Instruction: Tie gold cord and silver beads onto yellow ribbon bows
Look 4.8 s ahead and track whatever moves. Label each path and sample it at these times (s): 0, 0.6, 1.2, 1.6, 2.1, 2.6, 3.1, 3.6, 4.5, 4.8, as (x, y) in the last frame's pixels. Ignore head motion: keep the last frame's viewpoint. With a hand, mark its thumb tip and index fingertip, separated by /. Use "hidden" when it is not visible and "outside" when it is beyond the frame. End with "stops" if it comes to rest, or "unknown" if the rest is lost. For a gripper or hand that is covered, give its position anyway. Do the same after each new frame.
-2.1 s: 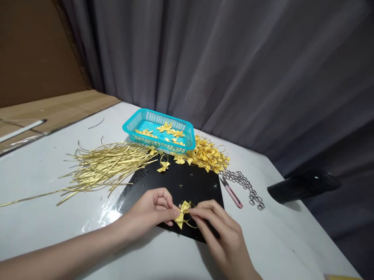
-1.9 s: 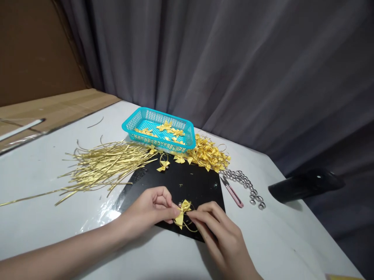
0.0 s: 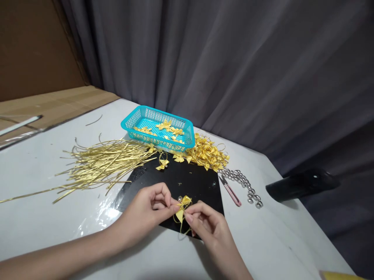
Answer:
yellow ribbon bow with silver bead: (182, 208) (183, 209) (183, 212) (182, 211) (179, 204) (181, 209) (179, 205) (179, 201) (179, 225) (177, 207)
thin gold cord: (183, 232) (183, 231) (183, 231) (181, 230) (182, 222) (180, 228) (188, 211) (180, 192) (193, 219) (185, 223)
left hand: (181, 204)/(165, 205) (182, 204)/(160, 202) (183, 210)/(170, 210) (181, 211)/(169, 212) (179, 202)/(164, 203) (180, 208)/(165, 207) (179, 203)/(164, 203) (178, 201)/(161, 200) (168, 224)/(163, 214) (165, 213)/(161, 212)
right hand: (187, 212)/(184, 217) (187, 212)/(183, 218) (189, 215)/(185, 221) (188, 215)/(183, 220) (185, 215)/(182, 219) (184, 214)/(183, 223) (191, 213)/(191, 223) (206, 209)/(203, 208) (210, 214)/(207, 219) (243, 244)/(234, 249)

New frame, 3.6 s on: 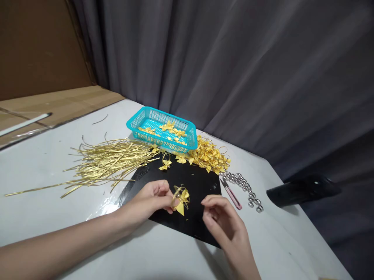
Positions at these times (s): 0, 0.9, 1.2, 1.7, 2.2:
yellow ribbon bow with silver bead: (182, 201) (181, 224) (180, 207) (177, 211) (176, 209)
thin gold cord: (183, 191) (195, 218) (187, 222) (184, 220) (180, 228)
left hand: (181, 200)/(165, 199) (171, 222)/(166, 213) (167, 212)/(164, 211) (169, 216)/(166, 215) (170, 216)/(168, 213)
right hand: (208, 209)/(205, 208) (212, 214)/(209, 218) (245, 243)/(235, 248) (181, 219)/(176, 219) (180, 212)/(176, 217)

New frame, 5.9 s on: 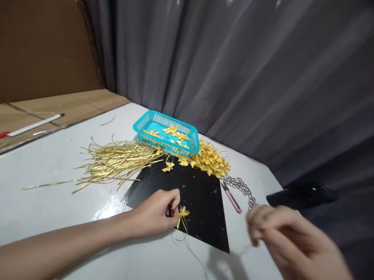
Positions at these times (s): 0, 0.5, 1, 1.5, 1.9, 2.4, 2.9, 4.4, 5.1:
yellow ribbon bow with silver bead: (182, 214) (182, 216) (184, 213) (182, 203) (183, 211) (186, 215) (184, 199) (186, 208) (186, 207)
thin gold cord: (188, 237) (185, 236) (187, 232) (175, 227) (186, 223) (187, 229) (183, 217) (179, 223) (181, 220)
left hand: (174, 214)/(172, 209) (179, 214)/(173, 211) (186, 214)/(176, 206) (178, 208)/(173, 204) (177, 214)/(173, 210) (179, 216)/(172, 215) (185, 200)/(168, 194) (187, 209)/(170, 198) (187, 205)/(170, 196)

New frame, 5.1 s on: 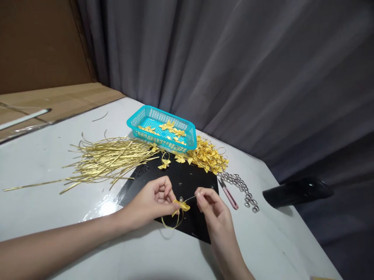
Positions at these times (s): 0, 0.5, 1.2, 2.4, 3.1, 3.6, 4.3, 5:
yellow ribbon bow with silver bead: (182, 206) (181, 207) (180, 206) (177, 194) (182, 206) (183, 204) (185, 214) (184, 214)
thin gold cord: (176, 220) (201, 199) (245, 204) (179, 229) (179, 234) (182, 229) (181, 234) (179, 241)
left hand: (182, 205)/(165, 195) (180, 207)/(165, 196) (178, 206)/(165, 196) (173, 199)/(168, 192) (180, 208)/(172, 200) (183, 201)/(174, 197) (186, 211)/(178, 202) (185, 219)/(180, 202)
right hand: (198, 195)/(195, 197) (255, 185)/(256, 184) (327, 200)/(337, 202) unknown

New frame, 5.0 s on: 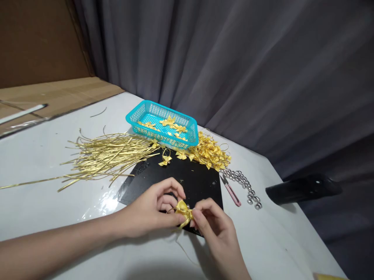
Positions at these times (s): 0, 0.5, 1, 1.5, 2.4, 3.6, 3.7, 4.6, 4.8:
yellow ribbon bow with silver bead: (186, 212) (188, 219) (185, 212) (183, 199) (181, 189) (176, 189) stops
thin gold cord: (181, 240) (181, 238) (183, 237) (178, 225) (181, 222) (179, 221) (178, 221) (184, 237) (185, 237)
pink thread snips: (231, 191) (231, 191) (231, 191) (231, 191) (225, 197) (192, 216) (193, 217) (188, 218) (188, 218)
left hand: (187, 217)/(181, 200) (186, 211)/(176, 221) (188, 216)/(183, 220) (185, 202)/(177, 205) (182, 192)/(178, 194) (173, 192)/(170, 198) (173, 192)/(170, 198) (173, 195)/(171, 202) (173, 196)/(171, 202)
right hand: (194, 209)/(193, 218) (200, 212)/(199, 227) (196, 210)/(195, 221) (219, 192)/(218, 191) (224, 192)/(224, 195) (193, 207)/(183, 206) (193, 208)/(183, 206) (186, 209)/(179, 209) (186, 209)/(179, 208)

